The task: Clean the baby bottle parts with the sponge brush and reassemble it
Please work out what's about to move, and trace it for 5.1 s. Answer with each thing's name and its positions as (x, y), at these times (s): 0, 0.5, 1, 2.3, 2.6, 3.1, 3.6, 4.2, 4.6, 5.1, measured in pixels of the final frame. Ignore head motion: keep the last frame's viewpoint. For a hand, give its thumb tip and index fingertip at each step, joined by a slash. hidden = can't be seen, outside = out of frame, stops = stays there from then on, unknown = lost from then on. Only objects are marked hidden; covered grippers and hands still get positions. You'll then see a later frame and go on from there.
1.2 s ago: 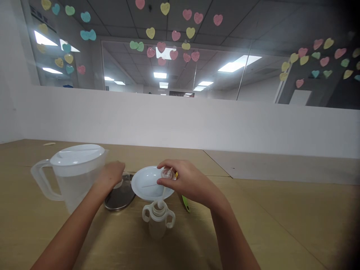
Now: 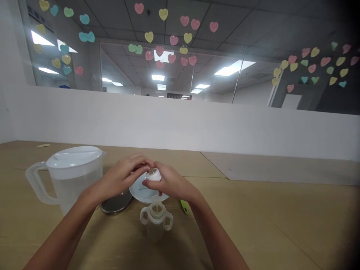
white screw collar ring: (154, 176) (150, 170) (153, 172) (158, 204) (157, 208) (156, 207) (154, 207) (153, 204) (153, 205) (152, 206)
clear silicone nipple: (151, 171) (149, 163) (153, 167) (158, 196) (157, 201) hidden hidden hidden hidden (153, 201)
left hand: (148, 166)/(154, 168) (145, 155)/(147, 157) (151, 163)/(157, 165) (156, 221)/(151, 197) (155, 220)/(151, 200) (154, 218)/(151, 199) (153, 217)/(149, 192) (155, 216)/(148, 192) (156, 216)/(148, 192) (125, 184)/(126, 176)
right hand: (144, 182)/(147, 175) (141, 176)/(147, 167) (144, 174)/(149, 168) (159, 199)/(156, 194) (161, 202)/(158, 200) (148, 190)/(155, 191) (148, 198)/(153, 192) (144, 207)/(154, 192) (149, 205)/(152, 195) (146, 197)/(154, 183)

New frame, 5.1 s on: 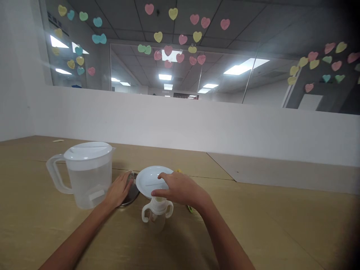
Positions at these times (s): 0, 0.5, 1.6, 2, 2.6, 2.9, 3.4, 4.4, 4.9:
clear dome bottle cap: (130, 177) (129, 178) (160, 194) (159, 193) (159, 194) (159, 193) (157, 195) (157, 194) (165, 174)
left hand: (132, 179)/(133, 172) (131, 179)/(129, 172) (157, 214)/(154, 188) (158, 213)/(156, 195) (159, 214)/(158, 197) (159, 213)/(158, 197) (156, 214)/(152, 185) (157, 215)/(155, 190) (159, 214)/(154, 188)
right hand: (152, 193)/(160, 180) (156, 187)/(161, 176) (163, 204)/(155, 195) (161, 206)/(155, 191) (163, 211)/(155, 190) (163, 210)/(156, 196) (159, 212)/(157, 197) (152, 207)/(156, 196) (161, 183)/(159, 170)

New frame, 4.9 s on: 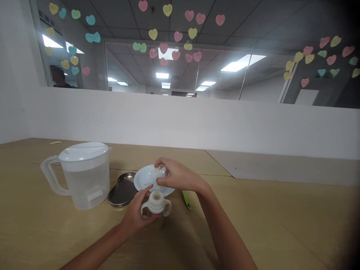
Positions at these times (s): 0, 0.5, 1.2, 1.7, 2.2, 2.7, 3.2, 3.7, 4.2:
white screw collar ring: (157, 200) (157, 200) (156, 199) (159, 201) (163, 181) (173, 151) (166, 164) (148, 182) (144, 185)
clear silicone nipple: (157, 194) (157, 194) (158, 194) (158, 193) (161, 175) (177, 150) (169, 161) (152, 177) hidden
clear dome bottle cap: (161, 173) (159, 185) hidden hidden hidden (159, 172) hidden hidden hidden
left hand: (157, 212)/(152, 187) (156, 212)/(153, 188) (156, 211)/(154, 193) (156, 211)/(153, 190) (156, 198)/(154, 182) (153, 174)/(156, 172) (155, 183)/(158, 177) (152, 186)/(150, 173) (149, 189)/(147, 175)
right hand: (158, 181)/(156, 169) (159, 188)/(161, 187) (160, 206)/(151, 200) (160, 191)/(157, 193) (166, 174)/(158, 172) (182, 150)/(177, 150) (171, 159)/(168, 158) (151, 182)/(150, 177) (151, 180)/(148, 179)

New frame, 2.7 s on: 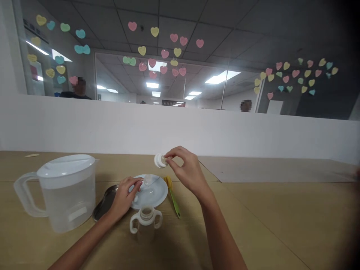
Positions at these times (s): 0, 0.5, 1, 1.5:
white screw collar ring: (159, 160) (154, 173) (137, 193) (133, 196)
clear silicone nipple: (164, 159) (158, 169) (141, 187) hidden
left hand: (142, 183)/(145, 182) (145, 192)/(148, 186) (141, 196)/(139, 183) (138, 200)/(135, 185)
right hand: (168, 159)/(164, 159) (159, 167)/(156, 167) (140, 192)/(139, 187) (139, 190)/(137, 189)

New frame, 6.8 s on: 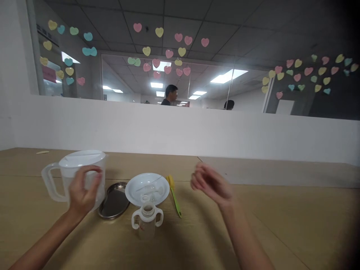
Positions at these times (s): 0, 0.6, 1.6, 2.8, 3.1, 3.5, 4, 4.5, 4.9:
weighted straw with clear disc top: hidden hidden (156, 163) (154, 171) (156, 174) (156, 178) (152, 205) (150, 208) (150, 208)
yellow sponge brush with green handle: (174, 195) (176, 191) (165, 184) (172, 180) (172, 181) (171, 180) (170, 182) stops
left hand: (98, 174)/(98, 170) (159, 188)/(157, 189) (156, 166)/(155, 166) (156, 176)/(154, 176) (158, 178)/(156, 179) (158, 182)/(156, 184) (148, 206)/(149, 203) (146, 189)/(150, 190) (150, 196)/(151, 198)
right hand: (197, 164)/(192, 171) (177, 202)/(176, 205) (172, 202)/(168, 200) (176, 191)/(172, 201) (175, 191)/(172, 201) (175, 191)/(173, 202) stops

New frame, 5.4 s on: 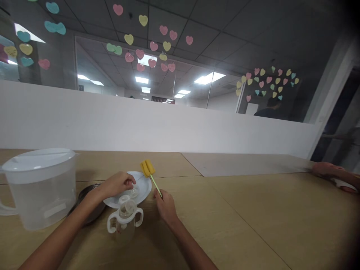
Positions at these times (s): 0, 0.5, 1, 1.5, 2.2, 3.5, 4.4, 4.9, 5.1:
clear silicone nipple: (134, 187) (135, 165) (135, 166) (121, 184) hidden hidden hidden hidden hidden
yellow sponge brush with green handle: (152, 178) (149, 180) (149, 179) (159, 180) (158, 188) (155, 179) (145, 185) (144, 184) (141, 187)
left hand: (133, 186)/(135, 186) (132, 163)/(131, 166) (135, 167)/(136, 166) (118, 181)/(120, 181) (119, 193)/(124, 189) (133, 182)/(135, 173) (138, 176)/(143, 164) (135, 173)/(140, 166) (135, 168)/(128, 182)
right hand: (157, 189)/(154, 199) (154, 190)/(152, 201) (153, 191)/(152, 201) (163, 190)/(162, 194) (164, 196)/(164, 198) (162, 191)/(160, 193) (156, 195)/(153, 201) stops

